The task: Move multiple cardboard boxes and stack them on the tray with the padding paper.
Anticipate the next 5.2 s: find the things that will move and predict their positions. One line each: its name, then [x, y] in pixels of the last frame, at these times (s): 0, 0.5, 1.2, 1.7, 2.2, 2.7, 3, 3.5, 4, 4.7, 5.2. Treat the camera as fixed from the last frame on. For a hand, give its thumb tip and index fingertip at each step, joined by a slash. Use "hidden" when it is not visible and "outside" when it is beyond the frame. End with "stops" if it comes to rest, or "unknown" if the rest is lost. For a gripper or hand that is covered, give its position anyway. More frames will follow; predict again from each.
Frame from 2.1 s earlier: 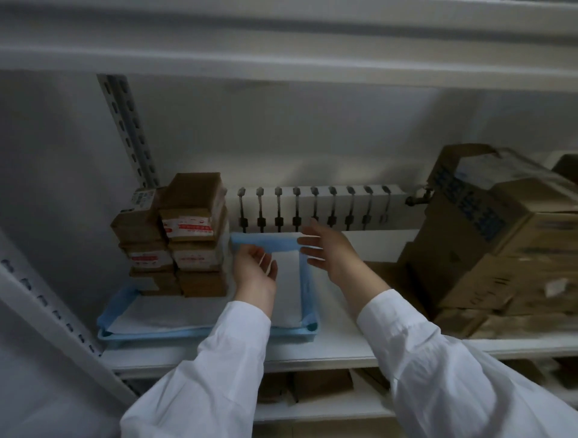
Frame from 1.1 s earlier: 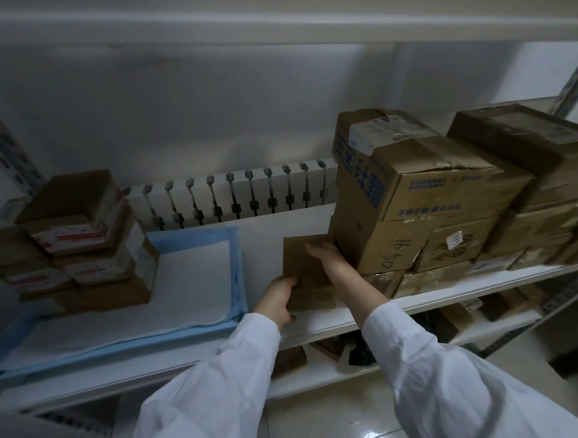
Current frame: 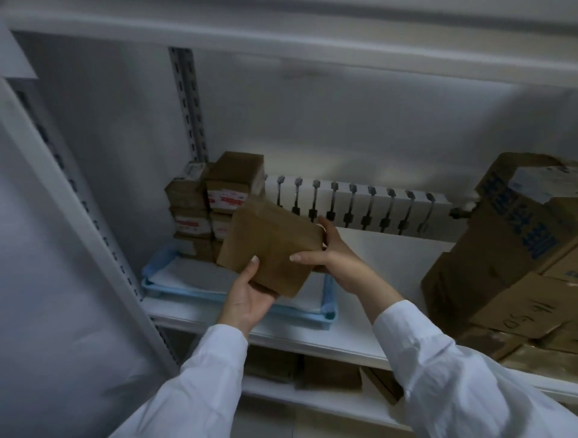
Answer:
plain brown cardboard box: [269, 246] [205, 255] [198, 259] [202, 261] [204, 261] [191, 257] stops
cardboard box with blue print: [531, 208] [531, 208] [531, 208] [531, 208] [531, 208] [531, 208] [531, 208] [536, 210] [530, 210] [453, 202] [459, 208]
left hand: [265, 256]/[268, 246] [150, 244]/[168, 243] [165, 240]/[165, 244] [160, 236]/[158, 242] [162, 217]/[142, 214] [272, 194]/[272, 184] [366, 195]/[372, 190] [573, 215]/[541, 227] outside/[572, 220] [456, 201]/[463, 201] [453, 208]/[467, 209]
right hand: [285, 259]/[313, 217] [210, 271]/[232, 216] [190, 269]/[224, 224] [187, 268]/[222, 225] [202, 252]/[232, 221] [305, 217]/[301, 218] [400, 195]/[384, 198] outside outside outside outside

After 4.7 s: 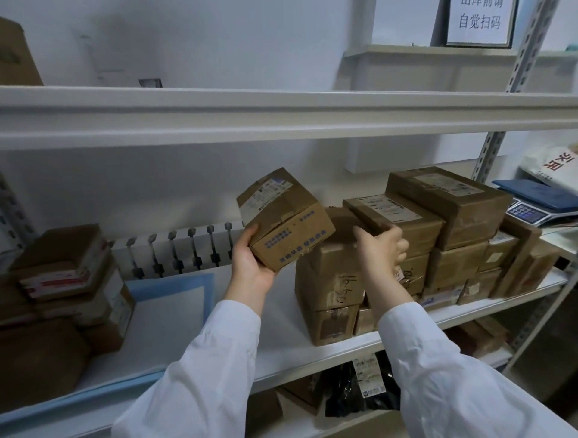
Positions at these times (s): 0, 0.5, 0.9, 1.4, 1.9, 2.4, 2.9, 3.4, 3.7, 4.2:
cardboard box with blue print: [284, 219] [289, 222] [289, 215] [227, 229] [180, 271] [160, 319] [158, 334] [158, 343] [154, 344] [151, 343]
flat cardboard box with dark stain: [340, 235] [339, 239] [343, 228] [298, 203] [236, 207] [171, 263] [159, 278] [145, 292] [139, 294] [138, 292]
left hand: [258, 222]/[269, 220] [259, 227]/[272, 225] [261, 227]/[269, 227] [203, 245]/[210, 242] [154, 282]/[153, 285] [132, 311]/[141, 309] [128, 313]/[135, 320] [108, 318]/[120, 322] [93, 322]/[99, 328] [91, 320]/[96, 327]
right hand: [358, 226]/[387, 226] [352, 232]/[378, 251] [346, 223]/[372, 228] [308, 216]/[342, 213] [239, 224]/[258, 224] [179, 269]/[190, 270] [159, 287]/[178, 288] [146, 294]/[165, 298] [146, 302]/[159, 304] [153, 296]/[163, 293]

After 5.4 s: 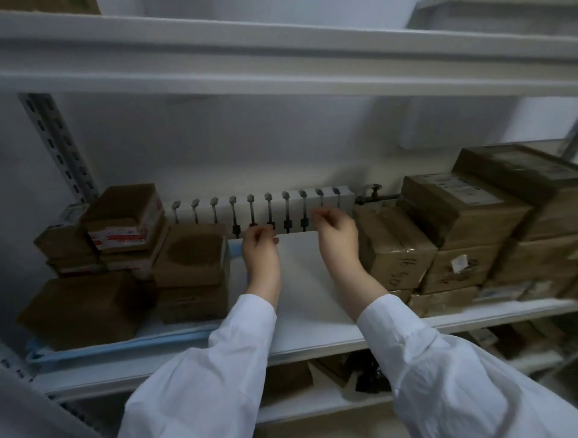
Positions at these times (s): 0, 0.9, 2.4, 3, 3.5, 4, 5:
cardboard box marked 16-50: [394, 247] [393, 248] [323, 250] [302, 244] [270, 213] [193, 224] [181, 228]
cardboard box with dark patch on its end: [399, 296] [399, 296] [371, 280] [356, 264] [331, 234] [295, 219] [257, 208]
left hand: [268, 232]/[274, 227] [383, 240]/[383, 259] [313, 246]/[318, 251] [289, 241]/[295, 244] [244, 215]/[265, 218] [174, 214]/[183, 222] [160, 208]/[163, 225]
right hand: [316, 216]/[307, 215] [411, 237]/[424, 241] [383, 229]/[375, 242] [353, 261]/[383, 250] [351, 226]/[340, 229] [312, 215]/[303, 217] [273, 201]/[263, 206]

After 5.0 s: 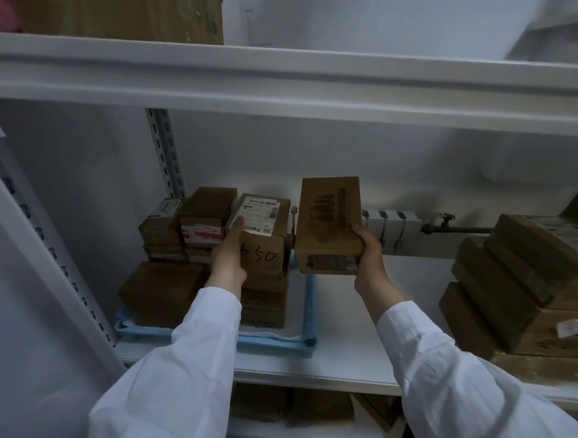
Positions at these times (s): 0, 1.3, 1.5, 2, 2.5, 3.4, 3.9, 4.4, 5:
cardboard box marked 16-50: [259, 235] [257, 248] stops
cardboard box with dark patch on its end: [329, 225] [272, 176] [266, 177] [247, 177] [247, 187] [250, 189] stops
left hand: [246, 214]/[242, 229] [231, 173]/[226, 169] [218, 170]/[235, 170] [227, 175]/[227, 183] [248, 206]/[213, 190] [239, 207]/[230, 204] [235, 208]/[226, 201] [238, 210]/[227, 201] [225, 204]/[198, 199]
right hand: [353, 223]/[341, 225] [282, 153]/[292, 182] [289, 165]/[284, 167] [253, 191]/[267, 157] [261, 184]/[255, 162] [260, 208]/[280, 180] [250, 222]/[267, 199] [250, 225]/[285, 197] [257, 229]/[299, 205]

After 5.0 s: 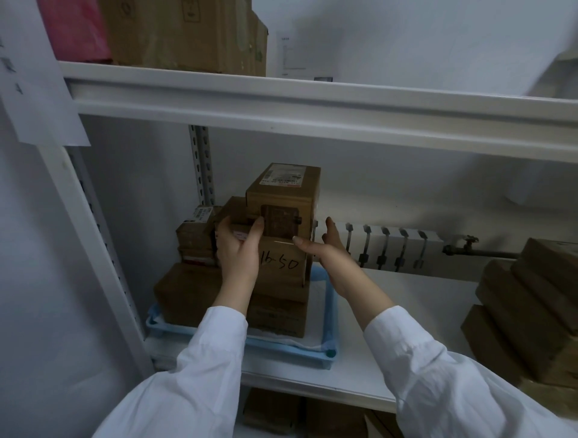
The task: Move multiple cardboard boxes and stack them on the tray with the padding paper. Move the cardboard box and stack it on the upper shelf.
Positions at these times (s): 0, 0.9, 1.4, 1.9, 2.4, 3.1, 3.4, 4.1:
taped cardboard box with white label: [551, 269] [551, 269] [551, 269] [551, 269] [531, 284] [478, 262] [478, 261] [500, 263]
cardboard box with handwritten Chinese characters and sticker: [530, 316] [530, 316] [530, 316] [530, 316] [530, 316] [475, 325] [467, 323] [460, 324]
left hand: [264, 212]/[236, 207] [336, 249]/[342, 243] [473, 248]/[483, 251] [560, 263]/[557, 267] outside outside [565, 273]/[558, 283] [561, 268]/[572, 285]
right hand: [289, 237]/[327, 218] [397, 256]/[391, 249] [538, 258]/[530, 249] outside outside outside outside outside

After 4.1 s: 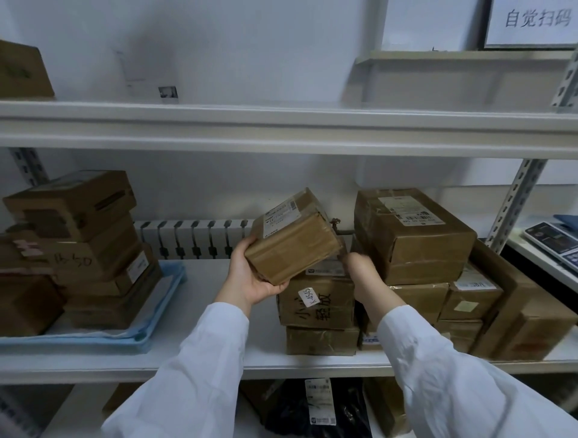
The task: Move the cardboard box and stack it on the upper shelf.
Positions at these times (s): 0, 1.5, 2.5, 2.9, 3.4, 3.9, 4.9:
taped cardboard box with white label: [293, 237] [279, 240] [319, 16] outside [342, 28] stops
cardboard box with handwritten Chinese characters and sticker: [316, 296] [330, 299] [324, 253] [325, 247] [330, 248] [308, 253] outside
left hand: [261, 233]/[279, 245] [225, 244]/[255, 221] outside/[261, 55] [275, 53]/[262, 48] [255, 111]/[242, 104] [234, 170]/[219, 201] unknown
right hand: [340, 262]/[345, 264] [365, 243]/[349, 254] [377, 219]/[354, 233] [375, 213]/[355, 226] [379, 212]/[359, 226] [388, 182]/[374, 219] unknown

